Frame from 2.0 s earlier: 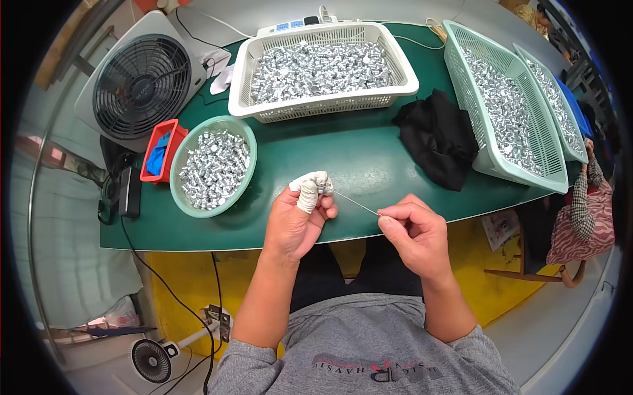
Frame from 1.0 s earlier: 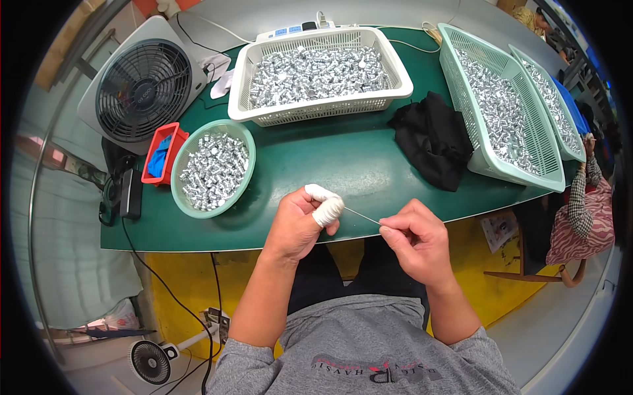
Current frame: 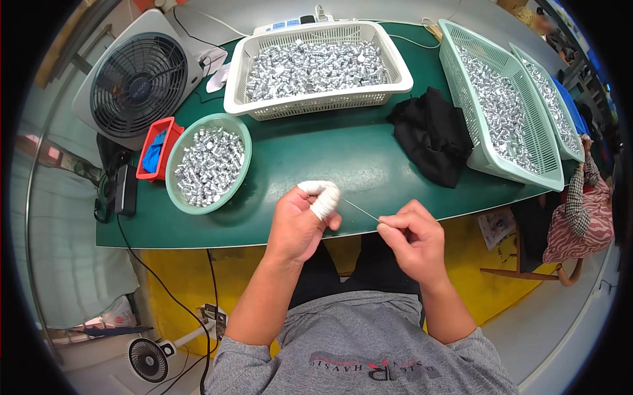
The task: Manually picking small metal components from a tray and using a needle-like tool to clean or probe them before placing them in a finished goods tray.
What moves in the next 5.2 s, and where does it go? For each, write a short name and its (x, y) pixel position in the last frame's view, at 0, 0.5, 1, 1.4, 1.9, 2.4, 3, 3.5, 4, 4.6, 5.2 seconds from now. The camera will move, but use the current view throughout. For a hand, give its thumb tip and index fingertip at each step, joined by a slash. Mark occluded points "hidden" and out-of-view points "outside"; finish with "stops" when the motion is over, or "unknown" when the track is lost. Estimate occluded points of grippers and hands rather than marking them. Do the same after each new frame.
thin metal needle file: (364, 211) (360, 212) (360, 212) (359, 217) (363, 221) (377, 209) (353, 215) (357, 216) (368, 220) (360, 213) (382, 183)
small silver metal component: (333, 195) (321, 188) (325, 192) (331, 201) (342, 208) (315, 191) (318, 188) (328, 192) (334, 203) (324, 198) hidden
left hand: (332, 196)/(333, 190) (303, 183)/(318, 180) (310, 187)/(327, 188) (321, 194)/(332, 195) (339, 203)/(338, 207) (306, 190)/(313, 189) (298, 191)/(315, 176) (314, 195)/(323, 182) (325, 205)/(327, 195) (324, 205)/(321, 195) (298, 185)/(296, 174)
right hand: (385, 228)/(384, 223) (378, 233)/(378, 230) (378, 231)/(376, 228) (376, 233)/(375, 230) (376, 242)/(377, 231) (395, 228)/(397, 224) (373, 233)/(373, 230) (379, 233)/(380, 232) (386, 232)/(387, 230) (382, 227)/(381, 223) (400, 201)/(401, 200)

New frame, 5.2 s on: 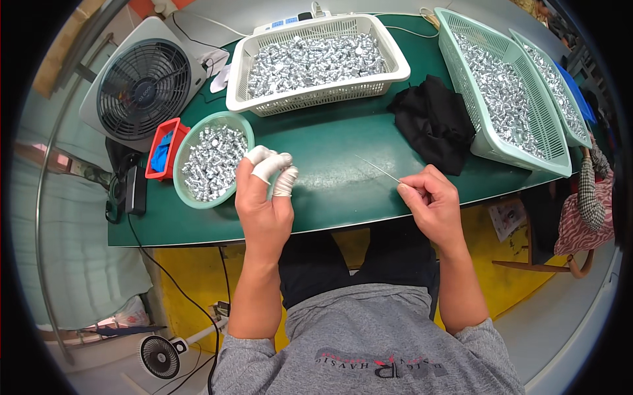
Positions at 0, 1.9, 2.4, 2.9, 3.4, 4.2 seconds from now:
small silver metal component: hidden (307, 176) (309, 169) (309, 168) (248, 56) hidden
left hand: (300, 177)/(297, 166) (316, 189)/(301, 166) (314, 184)/(301, 164) (307, 181)/(302, 160) (262, 68)/(249, 52) (219, 156)/(226, 145)

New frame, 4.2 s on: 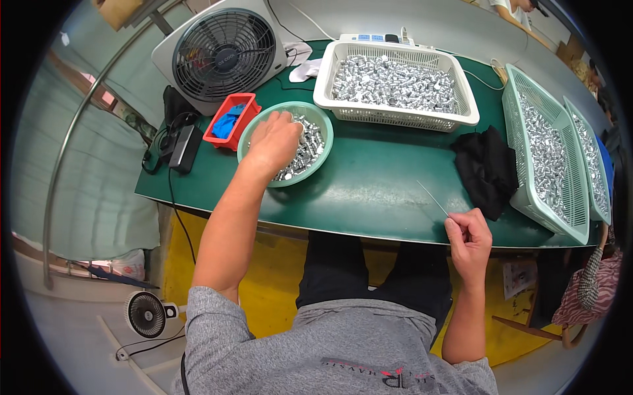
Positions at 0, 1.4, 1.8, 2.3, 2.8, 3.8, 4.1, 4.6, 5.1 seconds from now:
thin metal needle file: (436, 201) (406, 214) (409, 215) (412, 219) (418, 222) (411, 219) (412, 220) (417, 223) (416, 226)
small silver metal component: hidden (381, 187) (384, 187) (389, 196) (406, 207) (385, 194) (388, 195) (404, 208) (390, 200)
left hand: (286, 143)/(295, 135) (365, 186)/(378, 180) (370, 187)/(381, 183) (379, 196)/(386, 191) (397, 207)/(404, 200) (370, 184)/(392, 192) (372, 184)/(395, 195) (401, 201)/(402, 210) (400, 212)/(402, 210)
right hand: (450, 223)/(452, 220) (418, 233)/(419, 229) (421, 235)/(422, 231) (424, 237)/(425, 235) (425, 240)/(426, 237) (420, 238)/(421, 237) (421, 240)/(422, 239) (426, 240)/(427, 239) (430, 239)/(430, 238)

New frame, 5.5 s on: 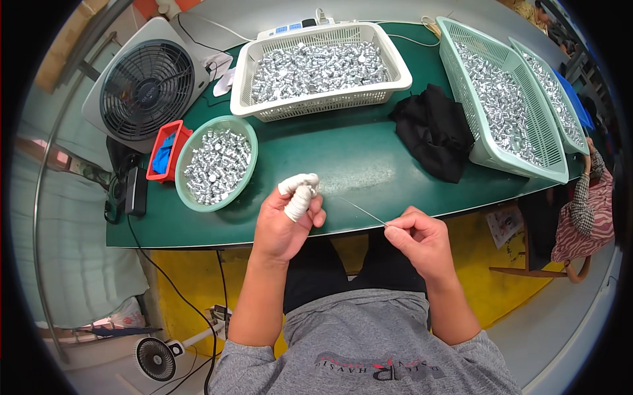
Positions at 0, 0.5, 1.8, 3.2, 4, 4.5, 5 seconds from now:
thin metal needle file: (371, 215) (353, 210) (363, 211) (387, 168) (386, 173) stops
small silver metal component: (314, 190) (317, 186) (331, 202) hidden (288, 194) (297, 198) (305, 190)
left hand: (304, 194)/(314, 182) (300, 192)/(314, 175) (327, 207)/(329, 196) (295, 195)/(295, 184) (282, 205)/(277, 187) (297, 205)/(297, 197) (289, 199)/(295, 182)
right hand: (389, 233)/(388, 231) (374, 228)/(375, 222) (382, 222)/(382, 222) (409, 184)/(409, 184) (406, 188)/(406, 186) stops

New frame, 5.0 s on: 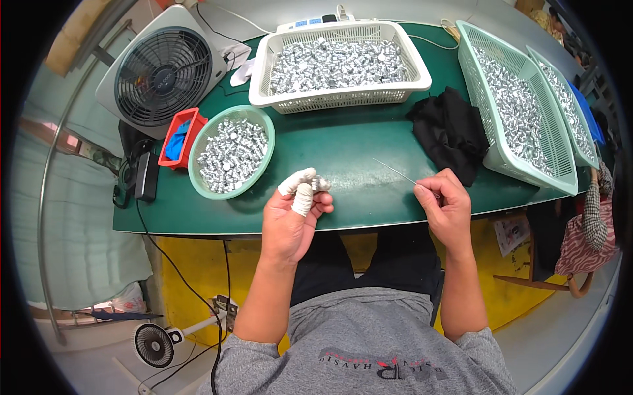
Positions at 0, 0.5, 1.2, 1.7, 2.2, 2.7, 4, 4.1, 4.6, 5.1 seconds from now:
thin metal needle file: (400, 174) (400, 173) (400, 174) (426, 156) (444, 152) (455, 150) (404, 182) (394, 185) (388, 194) (391, 194)
left hand: (304, 192)/(311, 175) (324, 197)/(318, 174) (318, 189)/(318, 171) (341, 100)/(319, 74) (410, 343)/(438, 309) (420, 324)/(440, 302) (348, 177)/(360, 160) (345, 178)/(357, 159) (344, 179)/(354, 164) (347, 181)/(357, 170)
right hand: (419, 190)/(420, 189) (419, 190)/(420, 189) (419, 190)/(420, 189) (440, 181)/(437, 180) (459, 179)/(453, 179) (467, 176)/(462, 178) (418, 199)/(417, 197) (413, 202)/(413, 199) (406, 209)/(404, 209) (408, 210)/(408, 210)

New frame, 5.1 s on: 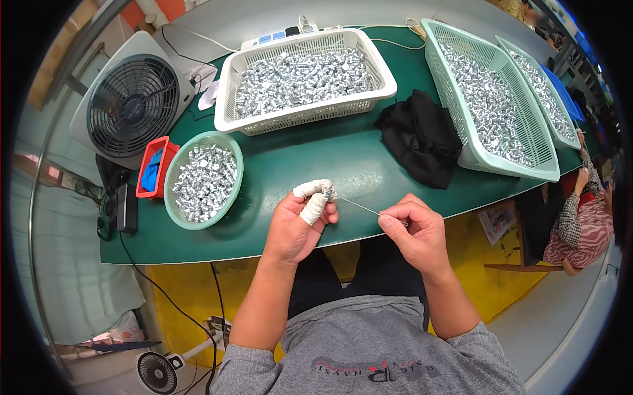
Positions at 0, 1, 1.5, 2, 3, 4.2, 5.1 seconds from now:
thin metal needle file: (364, 207) (361, 208) (362, 207) (355, 206) (368, 219) (351, 213) (359, 221)
small silver metal component: (330, 195) (335, 194) (327, 189) (336, 196) (353, 211) (321, 194) (333, 205)
left hand: (319, 200)/(327, 187) (329, 197)/(332, 188) (310, 189)/(326, 182) unknown
right hand: (383, 221)/(383, 221) (380, 226)/(380, 226) (379, 225)/(379, 225) (371, 222)/(372, 223) (384, 235)/(387, 230) (369, 230)/(372, 226) (378, 236)/(379, 238)

